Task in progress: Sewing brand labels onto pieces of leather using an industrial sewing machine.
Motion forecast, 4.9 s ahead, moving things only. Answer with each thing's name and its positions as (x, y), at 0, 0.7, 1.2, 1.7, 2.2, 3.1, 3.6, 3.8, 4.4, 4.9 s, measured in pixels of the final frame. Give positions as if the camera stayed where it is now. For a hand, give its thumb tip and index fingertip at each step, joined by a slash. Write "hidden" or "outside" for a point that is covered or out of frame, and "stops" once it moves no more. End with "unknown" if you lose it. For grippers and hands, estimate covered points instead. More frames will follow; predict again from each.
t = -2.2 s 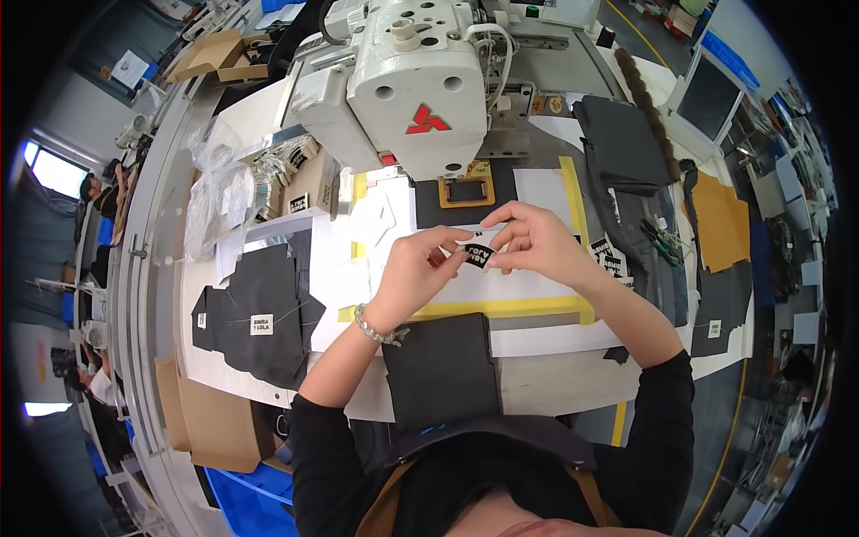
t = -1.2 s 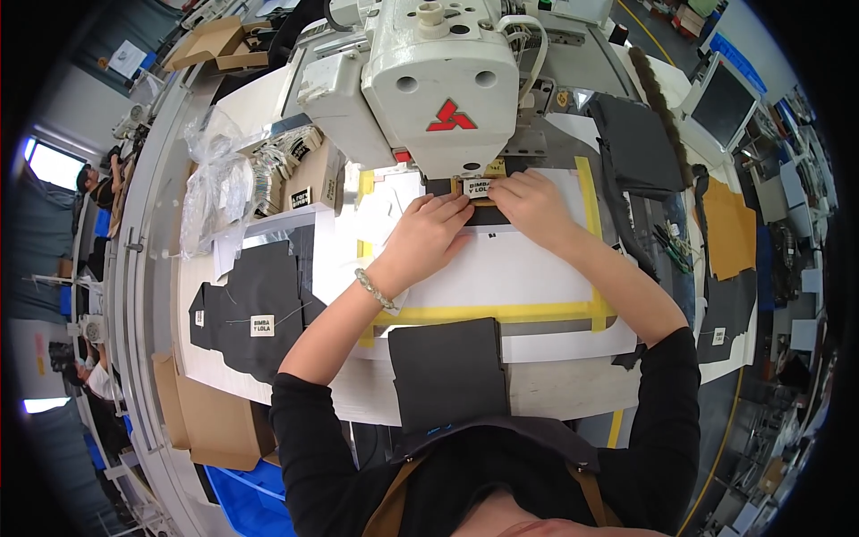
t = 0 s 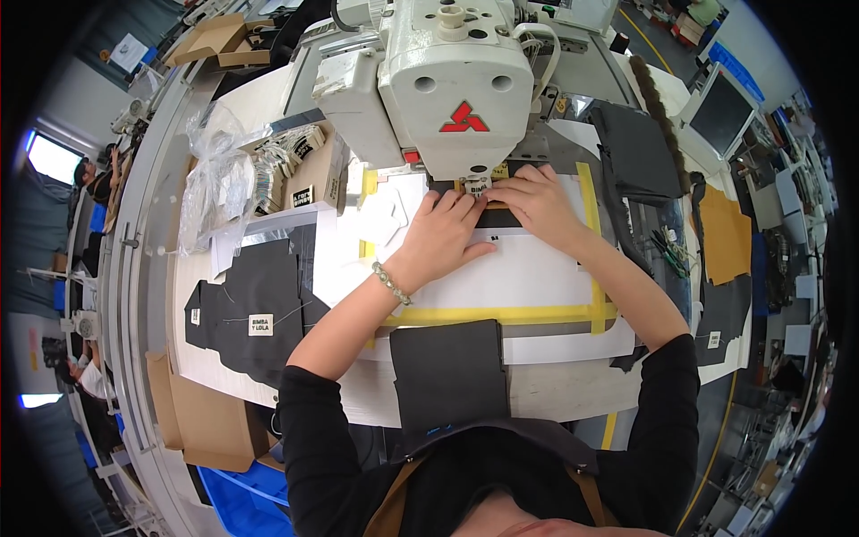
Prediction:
cream brand label with black back: (476, 189) (483, 191) (482, 193) (471, 193) (475, 193) (473, 195) (473, 191) (473, 190) (472, 186) (458, 195)
black leather piece: (491, 217) (491, 217) (491, 217) (467, 216) (471, 216) (473, 217) (471, 199) (471, 200) (469, 204) (453, 217)
left hand: (492, 248)/(479, 197) (489, 245)/(477, 200) (487, 240)/(479, 198) (464, 238)/(449, 180) (472, 238)/(448, 177) (468, 243)/(448, 182) (453, 225)/(433, 177) (452, 225)/(432, 179) (451, 230)/(430, 183) (436, 243)/(439, 198)
right hand: (508, 203)/(491, 192) (512, 205)/(499, 201) (507, 223)/(493, 198) (499, 223)/(475, 200) (504, 226)/(479, 199) (500, 230)/(481, 203) (499, 210)/(476, 184) (500, 210)/(477, 185) (511, 213)/(490, 196) (497, 229)/(482, 215)

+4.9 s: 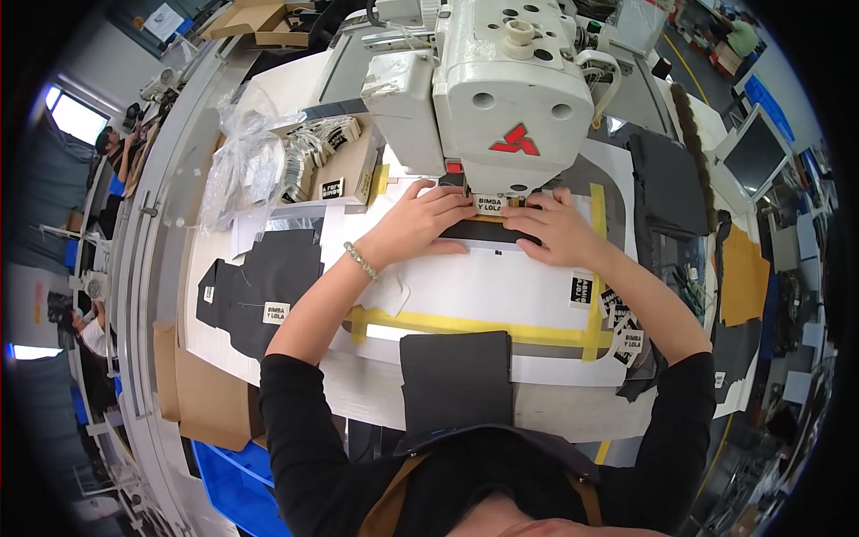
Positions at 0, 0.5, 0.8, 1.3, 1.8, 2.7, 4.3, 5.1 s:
cream brand label with black back: (490, 205) (498, 206) (499, 207) (499, 209) hidden hidden (513, 204) (482, 314)
black leather piece: (483, 228) (492, 230) (498, 232) (495, 231) (488, 234) (493, 214) (518, 221) (463, 304)
left hand: (462, 251)/(470, 207) (480, 247)/(496, 214) (482, 233)/(497, 214) (478, 227)/(495, 213) (470, 226)/(489, 216) (467, 208)/(485, 197) (485, 235)/(489, 217) (485, 361)/(488, 360)
right hand: (524, 244)/(511, 228) (526, 244)/(522, 225) (525, 242)/(522, 224) (521, 243)/(519, 225) (513, 248)/(511, 229) (524, 215)/(529, 207) (564, 250)/(558, 233) (672, 288)/(682, 277)

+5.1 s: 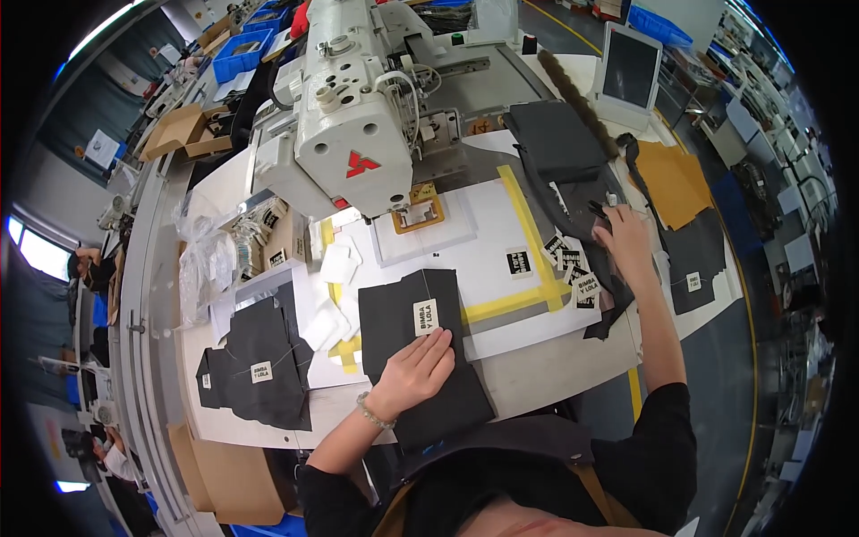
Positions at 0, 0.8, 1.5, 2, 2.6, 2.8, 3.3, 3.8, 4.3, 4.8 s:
cream brand label with black back: (425, 317) (435, 333) hidden hidden (258, 383) stops
black leather piece: (409, 315) (418, 334) (403, 309) (354, 279) (262, 366) stops
black thread snips: (600, 215) (453, 254) (473, 228) (604, 200) (611, 204) (611, 207) (613, 209) hidden hidden hidden
white backing patch: hidden hidden hidden hidden (333, 321) (333, 321) (338, 319) (348, 293) (437, 252) (440, 240)
left hand: (443, 356)/(444, 353) (453, 372)/(454, 369) (370, 309)/(365, 293) (313, 270)/(311, 269) (237, 409)/(233, 397) (240, 390)/(235, 378) (333, 317)/(324, 302) (344, 301)/(340, 293) (430, 269)/(429, 258) (436, 282)/(433, 240)
right hand: (602, 225)/(608, 211) (474, 253)/(459, 239) (483, 237)/(477, 225) (601, 205)/(603, 190) (610, 208)/(610, 193) (611, 211)/(610, 196) (612, 211)/(611, 199) (548, 235)/(542, 220) (449, 252)/(449, 249) (457, 251)/(450, 235)

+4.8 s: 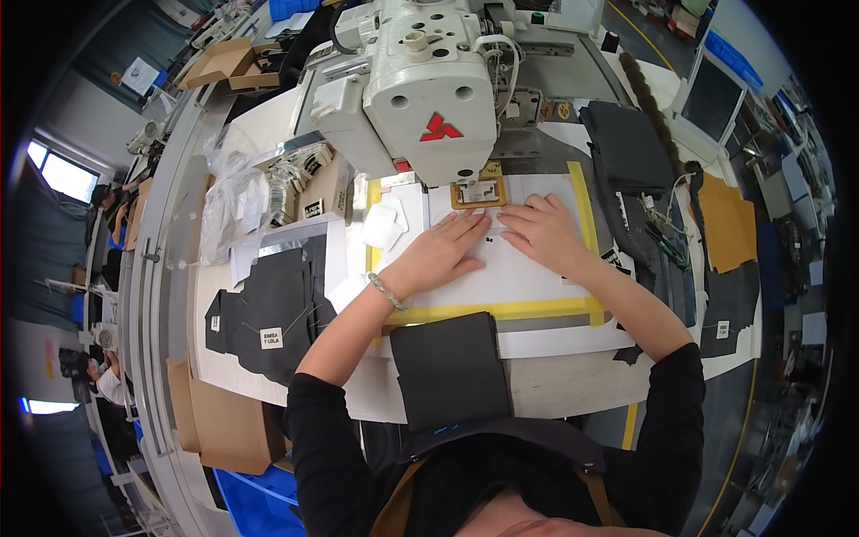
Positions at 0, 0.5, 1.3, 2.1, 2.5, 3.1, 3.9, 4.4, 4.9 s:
white backing patch: (491, 222) (485, 227) (480, 195) (480, 195) (479, 192) (479, 192) (479, 192) (479, 192) hidden
black leather piece: (450, 369) (450, 369) (450, 369) (450, 369) (460, 374) (477, 365) (566, 212) (555, 212) (507, 196)
left hand: (480, 265)/(486, 221) (476, 260)/(473, 224) (499, 242)/(491, 200) (473, 242)/(485, 208) (467, 332)/(466, 311) (465, 342)/(475, 337) (514, 249)/(524, 238) (500, 253)/(511, 244) (457, 238)/(465, 227)
right hand: (507, 237)/(504, 219) (499, 248)/(495, 213) (501, 248)/(495, 217) (550, 245)/(546, 224) (522, 350)/(510, 330) (502, 397)/(499, 371) (588, 243)/(596, 205) (582, 247)/(591, 192) (545, 217)/(549, 162)

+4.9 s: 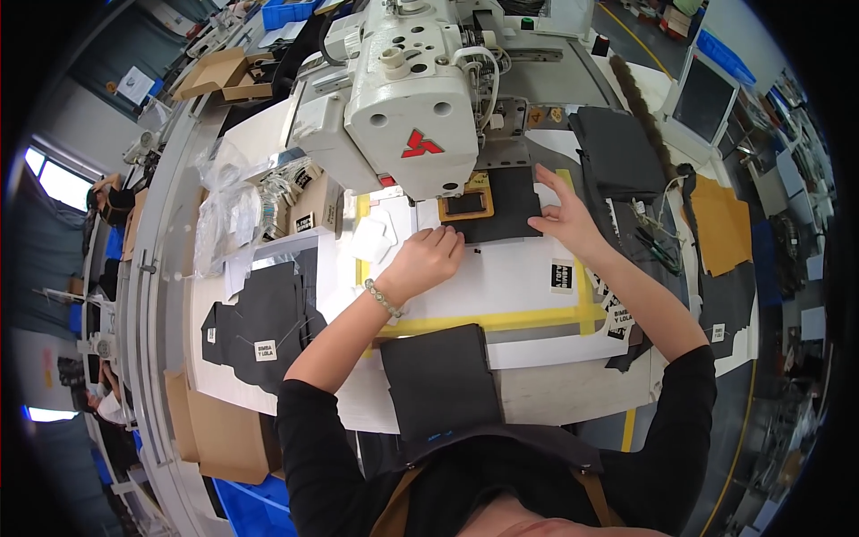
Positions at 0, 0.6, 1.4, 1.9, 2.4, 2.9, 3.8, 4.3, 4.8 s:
black leather piece: (495, 205) (464, 215) stops
cream brand label with black back: (561, 275) (561, 275) (561, 275) (561, 275) (561, 275) (561, 275) (561, 275) (544, 270) (456, 243)
left hand: (446, 249)/(454, 238) (423, 248)/(431, 232) (422, 255)/(417, 239) (421, 255)/(419, 248) (416, 257)/(421, 250) (413, 262)/(426, 242) (538, 280)/(550, 262) (531, 274)/(537, 259) (453, 249)/(445, 246)
right hand: (534, 226)/(538, 169) (513, 238)/(497, 223) (525, 233)/(519, 226) (537, 236)/(526, 234) (540, 247)/(520, 237) (542, 249)/(519, 236) (601, 294)/(602, 283) (549, 281)/(558, 261) (467, 247)/(465, 235)

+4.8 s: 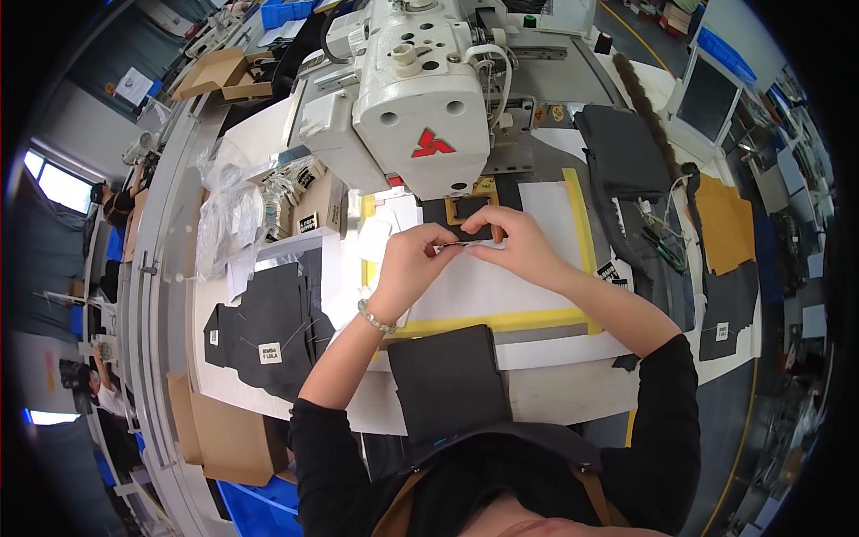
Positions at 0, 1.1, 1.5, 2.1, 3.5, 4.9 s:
cream brand label with black back: (463, 244) (467, 210) (467, 207) (461, 212) (466, 214) (467, 203)
left hand: (460, 249)/(452, 247) (466, 248)/(467, 223) (477, 258)/(469, 219) (460, 257)/(442, 202) (463, 255)/(440, 201) (450, 240)/(431, 198)
right hand: (475, 248)/(472, 235) (484, 218)/(480, 212) (486, 221)/(484, 213) (485, 245)/(466, 219) (495, 238)/(474, 218) (513, 216)/(484, 205)

